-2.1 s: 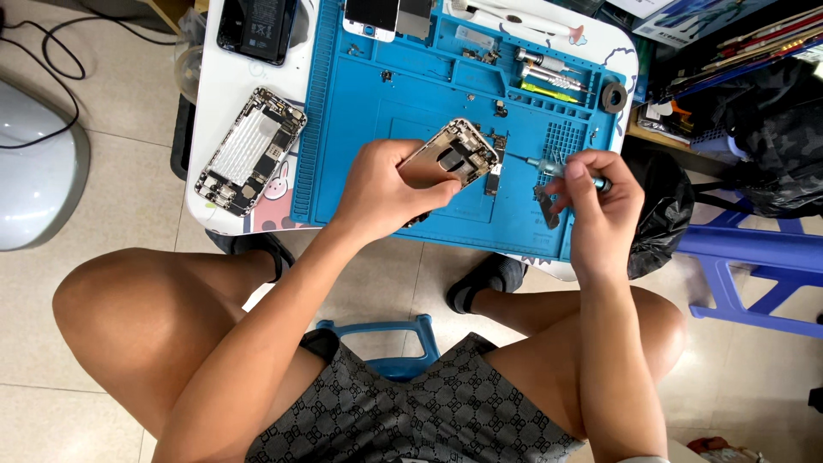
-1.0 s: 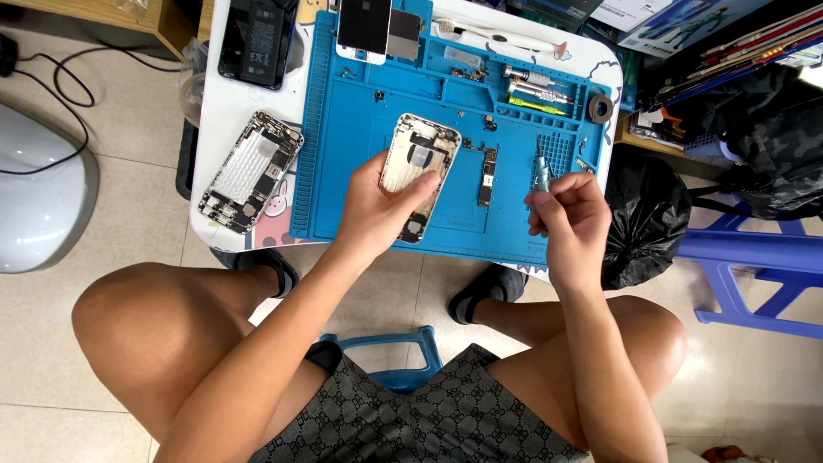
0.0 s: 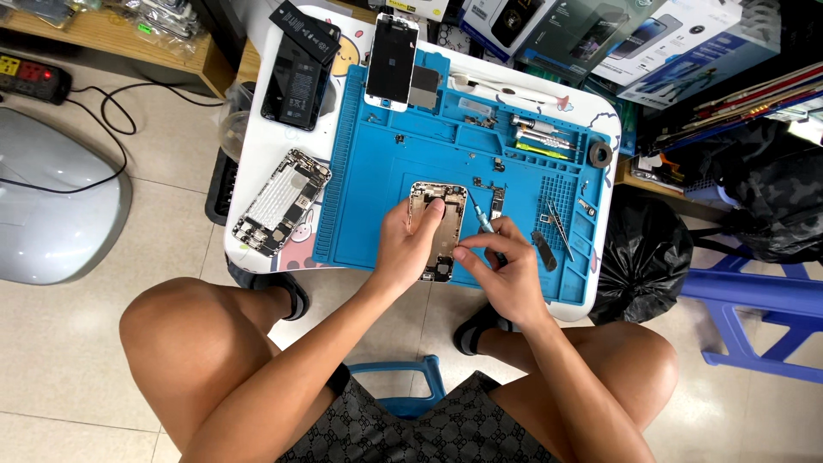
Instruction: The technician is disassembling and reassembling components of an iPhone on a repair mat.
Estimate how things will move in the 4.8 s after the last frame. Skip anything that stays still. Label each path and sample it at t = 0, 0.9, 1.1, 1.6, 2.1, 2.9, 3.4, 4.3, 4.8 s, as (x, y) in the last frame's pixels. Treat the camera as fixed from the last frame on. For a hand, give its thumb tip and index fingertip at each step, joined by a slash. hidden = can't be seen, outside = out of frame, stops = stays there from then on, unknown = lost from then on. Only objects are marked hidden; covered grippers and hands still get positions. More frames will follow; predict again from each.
gold iPhone rear housing: (436, 231) (435, 210) (439, 202) (435, 226) (427, 231) (415, 213) (409, 212) (410, 223) (407, 224)
blue precision screwdriver: (485, 224) (475, 207) (473, 199) (486, 202) (605, 198) (590, 195) stops
metal tweezers: (561, 231) (561, 231) (561, 231) (561, 231) (561, 231) (560, 217) (530, 215) (482, 214) (481, 214)
left hand: (440, 205)/(443, 217) (455, 180)/(431, 218) (460, 175)/(453, 182) (451, 192)/(452, 189) (432, 183)/(429, 183) (438, 214)/(443, 178) (425, 199)/(421, 198) (429, 209)/(426, 211) (427, 212)/(428, 215)
right hand: (457, 250)/(460, 250) (454, 225)/(455, 228) (452, 219)/(458, 227) (482, 213)/(465, 219) (598, 196)/(608, 192) (549, 213)/(557, 215) (517, 213)/(515, 210) (467, 219)/(467, 218) (469, 217)/(467, 219)

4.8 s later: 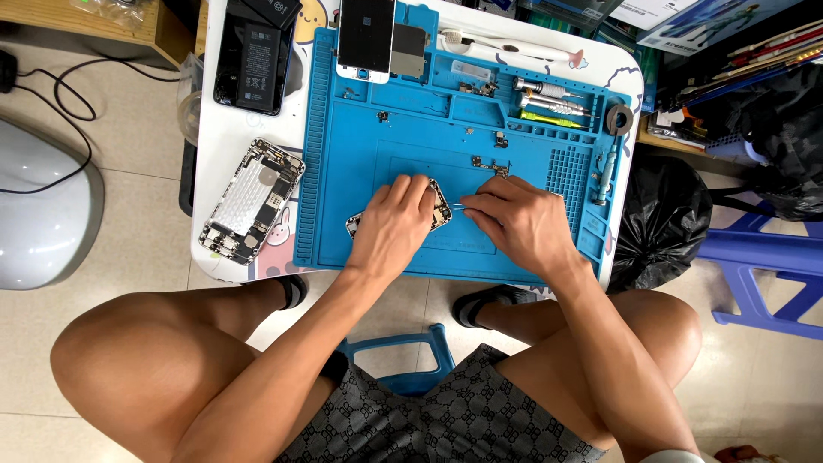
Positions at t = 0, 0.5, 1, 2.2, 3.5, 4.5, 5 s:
metal tweezers: (484, 206) (484, 207) (484, 209) (491, 204) (455, 232) stops
right hand: (470, 206)/(467, 208) (467, 207)/(468, 211) (467, 207)/(466, 213) (477, 202)/(478, 201) (439, 241)/(439, 228) stops

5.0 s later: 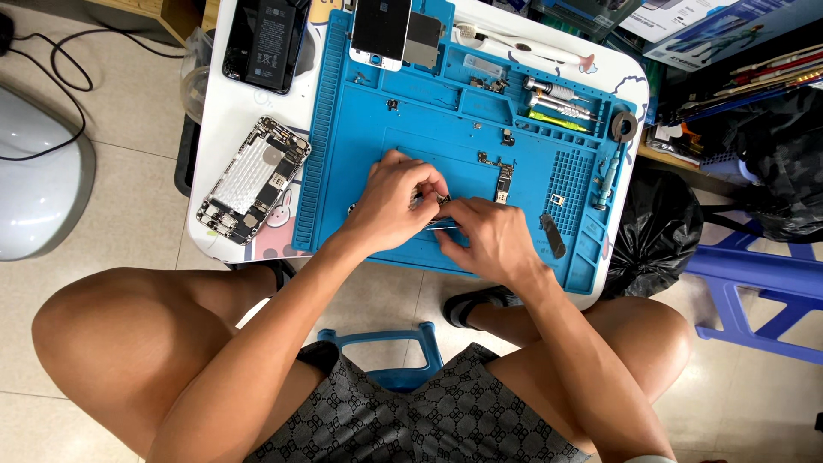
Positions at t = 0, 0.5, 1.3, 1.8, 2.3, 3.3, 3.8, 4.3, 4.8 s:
metal tweezers: (457, 223) (456, 224) (452, 227) (457, 230) (461, 231) (460, 235) (462, 236) (473, 231) (472, 231)

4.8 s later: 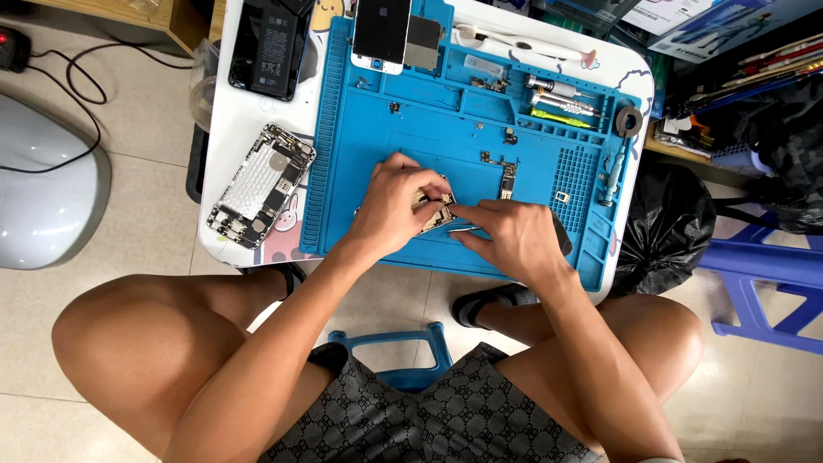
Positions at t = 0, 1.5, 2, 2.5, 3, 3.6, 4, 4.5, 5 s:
left hand: (439, 207)/(447, 196) (438, 207)/(447, 194) (438, 204)/(448, 191) (440, 197)/(446, 186) (437, 196)/(444, 187) (437, 199)/(441, 188) (434, 196)/(439, 186) (440, 199)/(447, 185) (436, 194)/(439, 180)

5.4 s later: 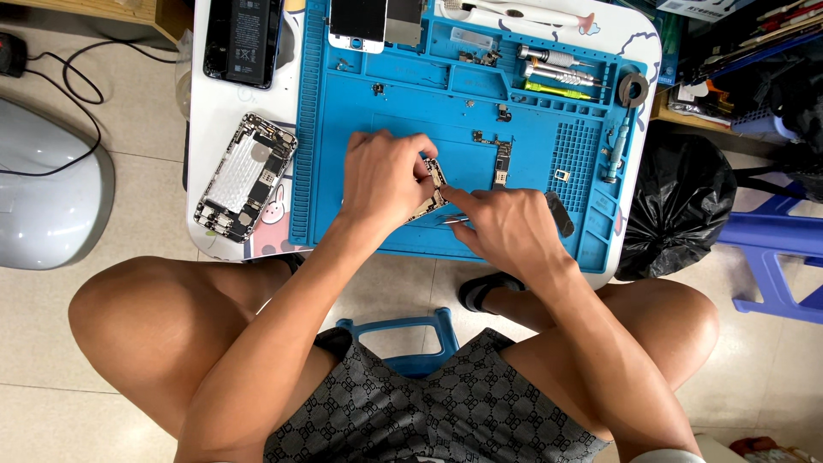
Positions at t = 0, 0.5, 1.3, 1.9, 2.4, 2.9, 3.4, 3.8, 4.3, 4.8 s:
metal tweezers: (472, 220) (473, 219) (474, 219) (484, 228) (502, 239) (514, 232) (668, 159) (665, 164) (650, 153) (638, 162)
left hand: (425, 179)/(430, 162) (418, 181)/(413, 155) (424, 175)/(426, 161) (421, 172)/(426, 158) (433, 217)/(441, 192) (436, 214)/(443, 191) (437, 212)/(447, 190) (438, 213)/(448, 195) (441, 214)/(449, 195) (434, 214)/(446, 187)
right hand: (461, 221)/(449, 194) (461, 218)/(448, 195) (462, 219)/(450, 190) (470, 227)/(451, 188) (486, 236)/(484, 215) (495, 224)/(496, 208) (695, 158)/(652, 144) (654, 168)/(668, 153) (641, 159)/(654, 152) (641, 176)/(642, 150)

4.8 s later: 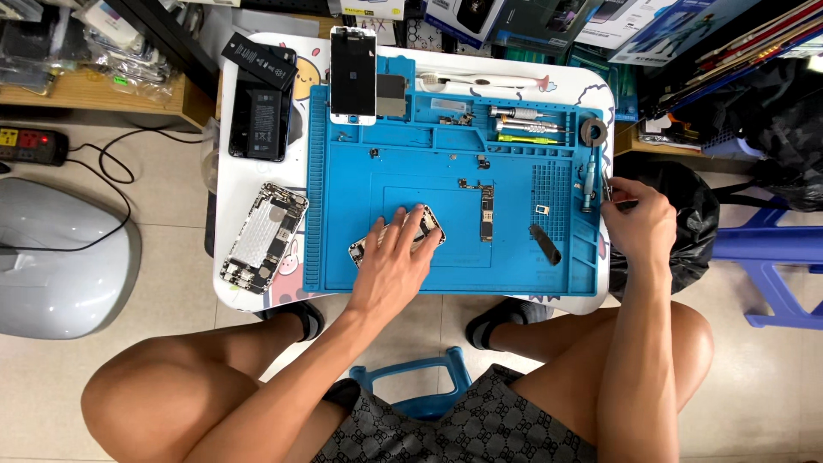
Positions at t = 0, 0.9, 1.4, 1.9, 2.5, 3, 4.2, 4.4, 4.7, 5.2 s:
gold iPhone rear housing: (397, 239) (398, 242) (397, 241) (397, 242) (395, 243) (394, 242) (400, 240) (406, 239) (412, 241) (416, 242)
iPhone logic board: (487, 212) (487, 212) (487, 212) (487, 211) (487, 211) (488, 223) (472, 233) stops
left hand: (428, 255)/(436, 230) (386, 285)/(384, 260) (378, 279)/(380, 262) (378, 276)/(388, 277) (390, 273)/(384, 275) (390, 271)/(387, 273) (400, 274)/(393, 230) (415, 269)/(398, 220) (443, 268)/(410, 222) (427, 241)/(400, 202)
right hand: (611, 205)/(609, 182) (515, 203)/(515, 185) (487, 222)/(486, 186) (486, 224)/(488, 188) (485, 224)/(492, 186) (495, 217)/(497, 210) (479, 210)/(479, 199) (558, 171)/(556, 169) (616, 188)/(621, 190) (611, 196)/(611, 200)

